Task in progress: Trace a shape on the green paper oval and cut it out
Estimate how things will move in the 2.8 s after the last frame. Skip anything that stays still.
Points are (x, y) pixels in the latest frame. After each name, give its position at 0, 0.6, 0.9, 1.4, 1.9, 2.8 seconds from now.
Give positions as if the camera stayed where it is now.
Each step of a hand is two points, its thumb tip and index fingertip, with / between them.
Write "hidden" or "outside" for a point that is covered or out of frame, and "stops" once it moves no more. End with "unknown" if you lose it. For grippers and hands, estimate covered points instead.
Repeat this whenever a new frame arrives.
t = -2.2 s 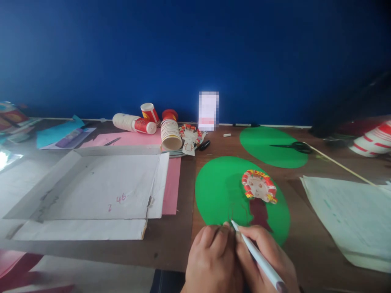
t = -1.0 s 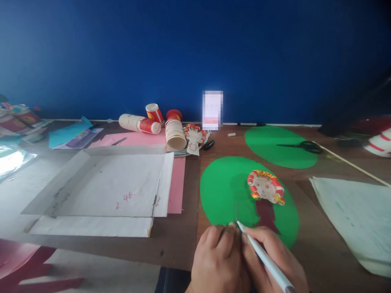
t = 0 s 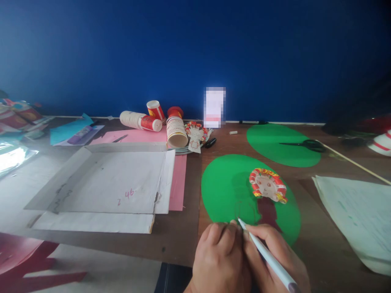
white marker pen with purple end: (268, 256) (268, 255) (268, 254) (267, 250) (266, 248) (264, 243)
right hand: (248, 238)/(246, 235) (249, 237)/(246, 234) (248, 235)/(246, 233) (250, 232)/(246, 230) (249, 231)/(246, 228) (249, 228)/(245, 224)

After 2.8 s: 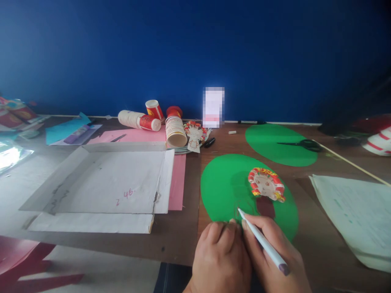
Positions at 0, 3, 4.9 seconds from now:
white marker pen with purple end: (263, 241) (304, 240) hidden
left hand: (240, 242)/(247, 230) (244, 237)/(248, 228) (241, 232)/(245, 227)
right hand: (248, 226)/(245, 222) (278, 222)/(275, 223) unknown

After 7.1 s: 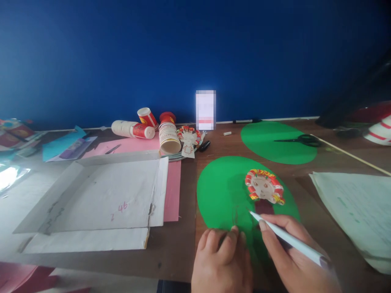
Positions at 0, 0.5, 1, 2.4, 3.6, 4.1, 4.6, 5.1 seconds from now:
white marker pen with purple end: (290, 239) (288, 238) (287, 237) (286, 238) (288, 244) (288, 245) (290, 248) (291, 250)
right hand: (266, 222)/(263, 223) (265, 221)/(263, 222) (264, 221)/(262, 223) (264, 222)/(262, 226) (265, 227)/(263, 231) (264, 227)/(263, 232) (266, 229)/(265, 235) (264, 232)/(263, 238)

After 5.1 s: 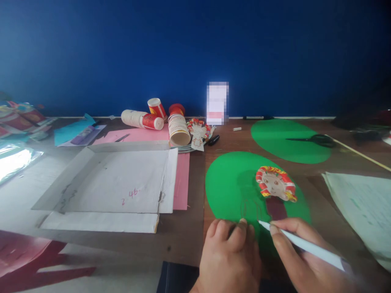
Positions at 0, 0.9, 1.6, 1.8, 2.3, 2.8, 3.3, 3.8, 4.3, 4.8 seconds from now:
white marker pen with purple end: (302, 244) (303, 246) (303, 246) (303, 246) (304, 246) (304, 245) (303, 243) (301, 240) (299, 238) (298, 235)
right hand: (274, 225)/(273, 232) (273, 227)/(272, 233) (275, 227)/(273, 232) (275, 228)/(273, 234) (276, 226)/(274, 231) (278, 226)/(276, 232) (277, 224)/(275, 228) (276, 222)/(273, 225) (274, 219)/(272, 221) (274, 218)/(272, 220)

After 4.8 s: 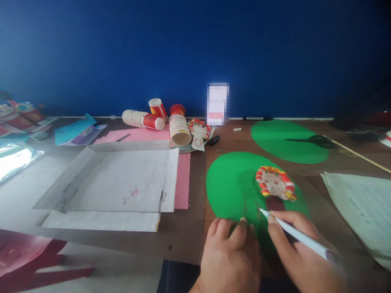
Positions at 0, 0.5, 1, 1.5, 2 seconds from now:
white marker pen with purple end: (298, 234) (297, 231) (295, 231) (294, 230) (319, 245)
right hand: (274, 217)/(272, 219) (273, 215)/(271, 216) (274, 214)/(271, 216) (271, 213)/(269, 214) (284, 219)/(284, 217)

